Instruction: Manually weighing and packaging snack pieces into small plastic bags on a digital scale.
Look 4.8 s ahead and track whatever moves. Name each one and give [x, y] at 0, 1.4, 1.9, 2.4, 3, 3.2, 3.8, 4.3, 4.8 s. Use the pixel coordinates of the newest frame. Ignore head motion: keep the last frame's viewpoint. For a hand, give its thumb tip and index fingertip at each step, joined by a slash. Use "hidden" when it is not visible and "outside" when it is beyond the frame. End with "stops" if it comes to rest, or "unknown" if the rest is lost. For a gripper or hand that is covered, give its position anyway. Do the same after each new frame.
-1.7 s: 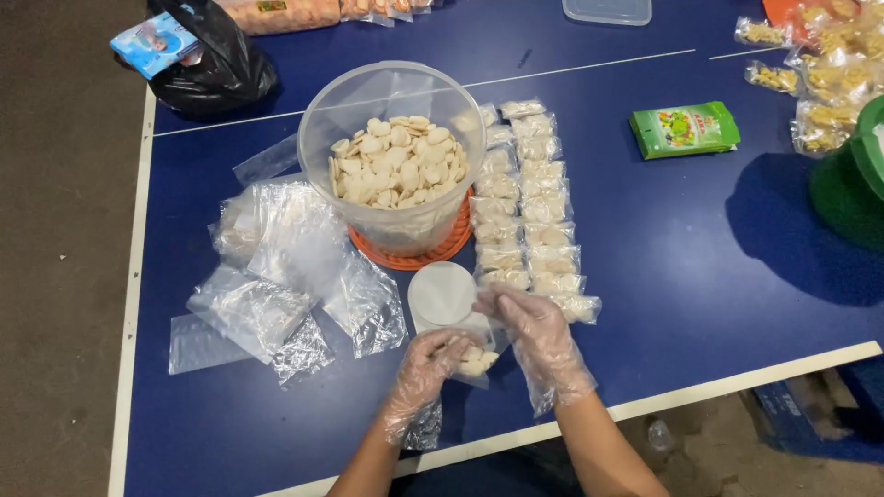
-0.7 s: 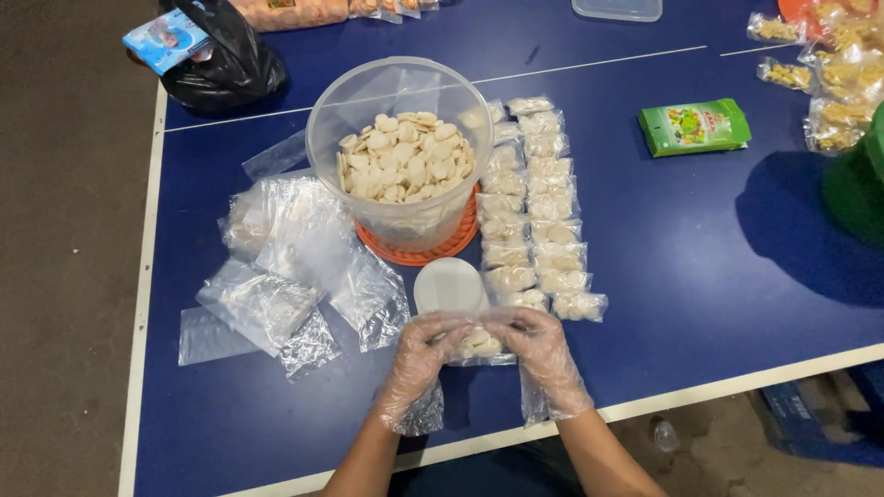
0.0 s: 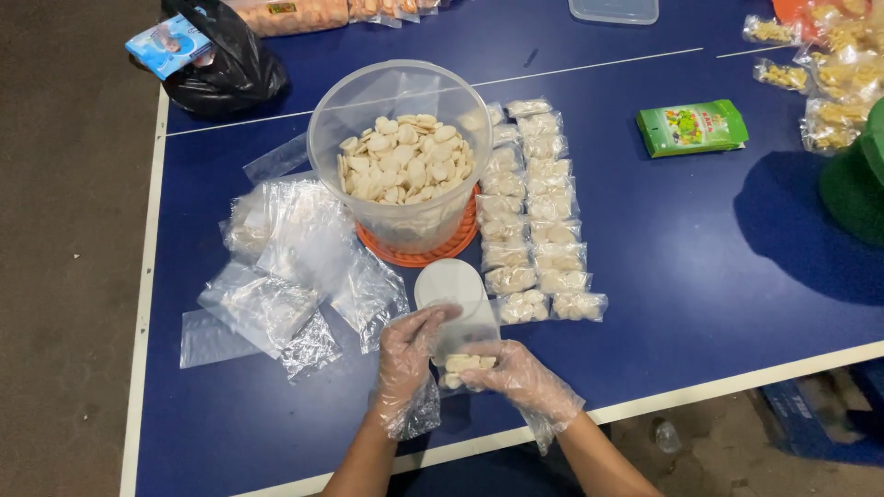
small clear bag of snack pieces: [467, 362] [488, 363] [478, 366] [479, 360] [482, 353] [479, 353] [473, 351] [471, 348] [477, 339]
left hand: [442, 315]/[455, 308] [483, 359]/[496, 346] [469, 356]/[477, 344] [471, 346]/[475, 344] [471, 347]/[468, 347] [471, 348]/[468, 348] [487, 369]/[470, 336] [486, 344]/[464, 338] [484, 321]/[479, 306]
right hand: [459, 373]/[446, 356] [529, 308]/[526, 301] [472, 356]/[454, 340] [481, 354]/[477, 338] [473, 375]/[465, 319] [478, 357]/[474, 346] [488, 358]/[473, 337] [467, 343]/[459, 335] [473, 328]/[475, 310]

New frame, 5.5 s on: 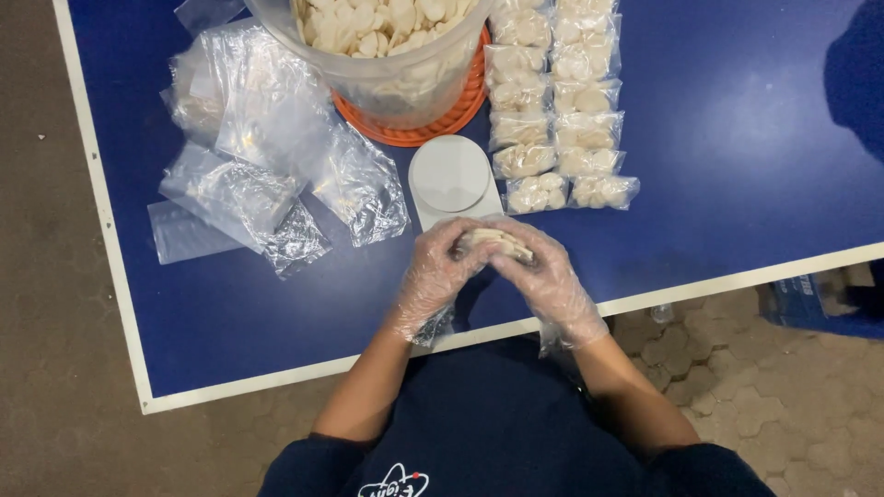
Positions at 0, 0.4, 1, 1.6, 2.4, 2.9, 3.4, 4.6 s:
small clear bag of snack pieces: [493, 244] [546, 230] [542, 220] [536, 227] stops
small clear plastic bag: [260, 214] [260, 214] [260, 214] [260, 214] [254, 219] [367, 212] [375, 229] [480, 238]
left hand: [503, 247]/[486, 228] [537, 248]/[536, 215] [528, 236]/[525, 216] [299, 209]/[253, 201] [252, 212]/[253, 217] [321, 219]/[332, 220] [329, 247]/[350, 229] [442, 268]/[442, 266]
right hand: [479, 258]/[487, 222] [548, 241]/[560, 215] [551, 227]/[569, 220] [568, 223]/[587, 237] [589, 228]/[590, 240] unknown

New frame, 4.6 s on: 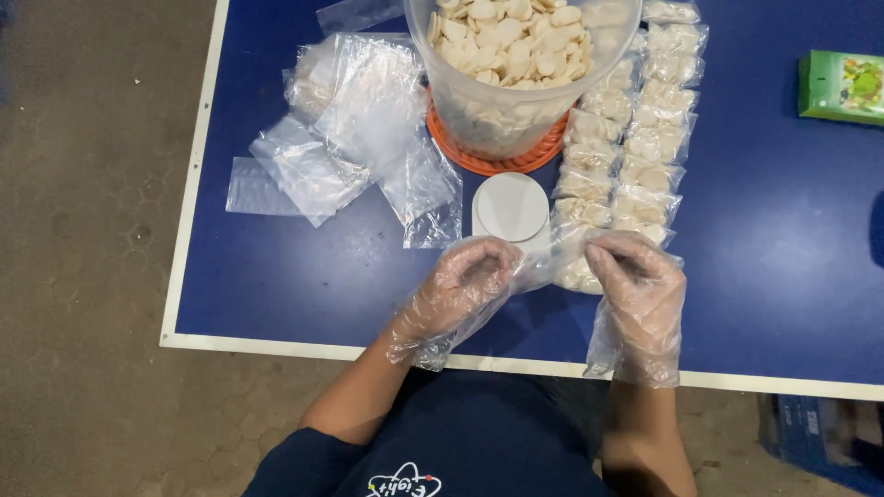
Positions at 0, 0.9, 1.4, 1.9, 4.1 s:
small clear plastic bag: [546, 260] [503, 311] [494, 340] [458, 278] [405, 166]
left hand: [512, 273]/[508, 273] [529, 235]/[539, 242] [546, 273]/[549, 274] [538, 287]/[545, 297] [424, 146]/[392, 130]
right hand: [585, 248]/[592, 240] [574, 242]/[564, 249] [522, 309]/[514, 303] [526, 308]/[529, 280] unknown

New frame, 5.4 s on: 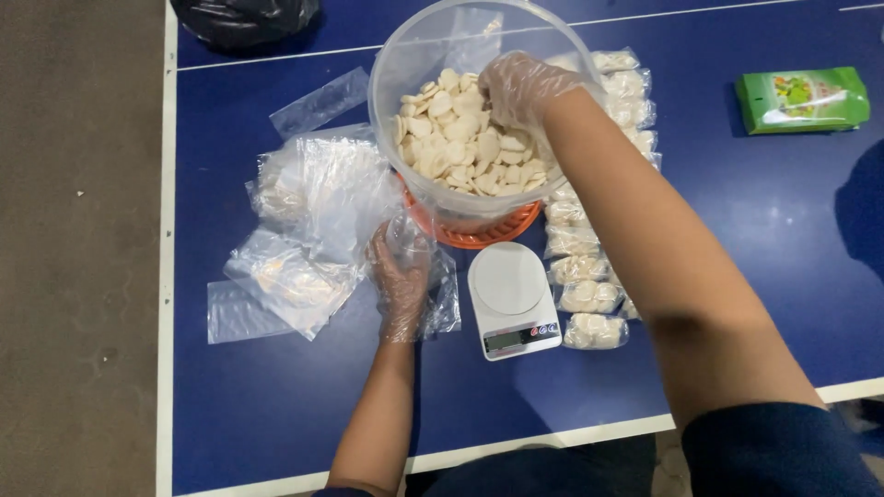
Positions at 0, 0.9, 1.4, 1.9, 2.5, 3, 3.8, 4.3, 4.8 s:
handful of pale snack pieces: hidden [481, 77] [449, 40] [435, 212] hidden hidden hidden hidden hidden
left hand: [419, 237]/[390, 222] [422, 240]/[395, 222] [428, 242]/[405, 222] stops
right hand: [502, 119]/[499, 118] [484, 88]/[479, 82] [459, 44]/[471, 54] [452, 228]/[467, 229] [418, 252]/[416, 238] [431, 111]/[423, 98] [442, 127]/[431, 128] [421, 133]/[425, 111] [428, 112]/[438, 102]

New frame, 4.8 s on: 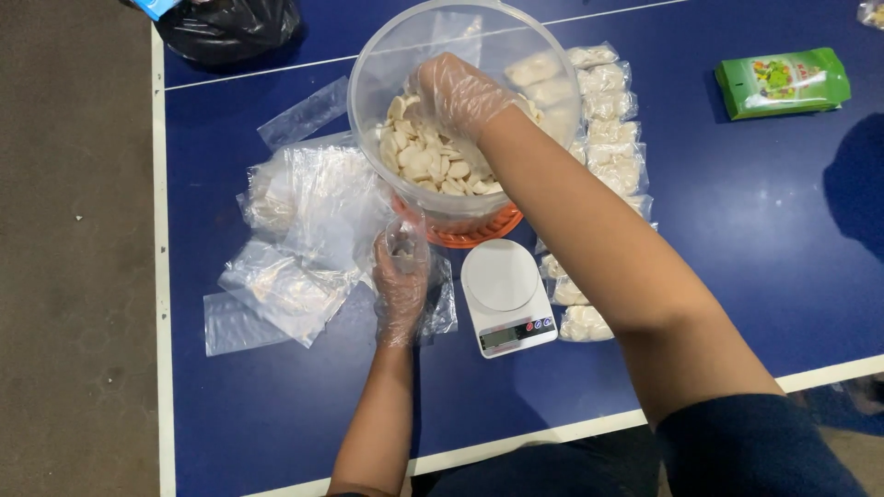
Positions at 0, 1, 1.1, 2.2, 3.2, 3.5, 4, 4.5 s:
small clear plastic bag: [405, 248] [411, 254] [410, 256] [416, 253] [412, 263] [424, 258] [422, 254] [417, 254]
handful of pale snack pieces: hidden [472, 187] [450, 236] [446, 241] [426, 256] [421, 258] stops
left hand: [424, 233]/[398, 223] [428, 235]/[408, 220] [433, 237]/[409, 220] [442, 242]/[416, 222] [447, 247]/[425, 231] [422, 240]/[435, 227] [424, 247]/[434, 228] [416, 244]/[423, 231]
right hand: [411, 114]/[421, 103] [443, 187]/[448, 190] [438, 231]/[435, 231] [437, 246]/[429, 237] [417, 276]/[384, 262] [451, 162]/[433, 136] [472, 180]/[445, 164] [465, 126]/[462, 135]

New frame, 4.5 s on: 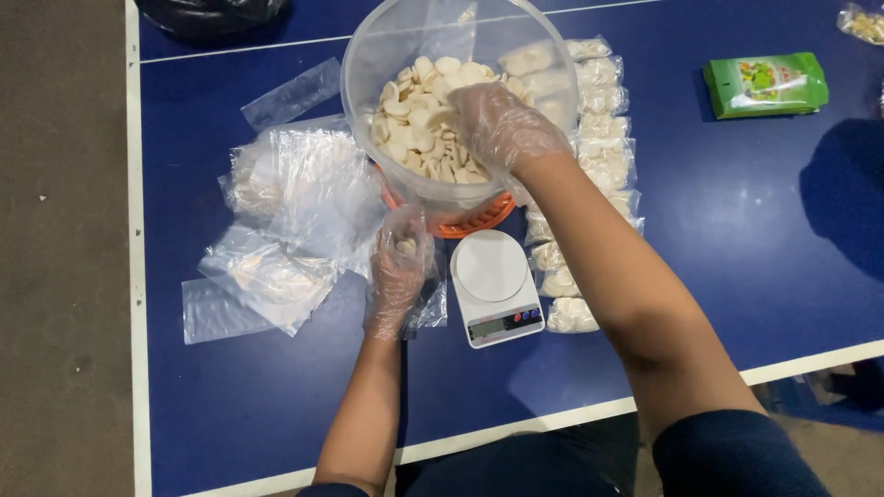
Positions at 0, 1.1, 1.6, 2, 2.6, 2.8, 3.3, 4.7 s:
handful of pale snack pieces: hidden [456, 44] [437, 217] [433, 234] [427, 242] [425, 244] [420, 251] [417, 251]
left hand: [405, 234]/[413, 221] [412, 241]/[415, 220] [435, 231]/[414, 213] [443, 232]/[420, 213] [439, 245]/[419, 223] [439, 247]/[418, 223] [444, 246]/[423, 216] [433, 246]/[409, 218]
right hand: [458, 115]/[455, 124] [450, 54]/[456, 40] [436, 226]/[450, 218] [413, 243]/[431, 236] [406, 248]/[415, 237] [411, 250]/[416, 232] [408, 262]/[424, 228] [452, 180]/[429, 158]

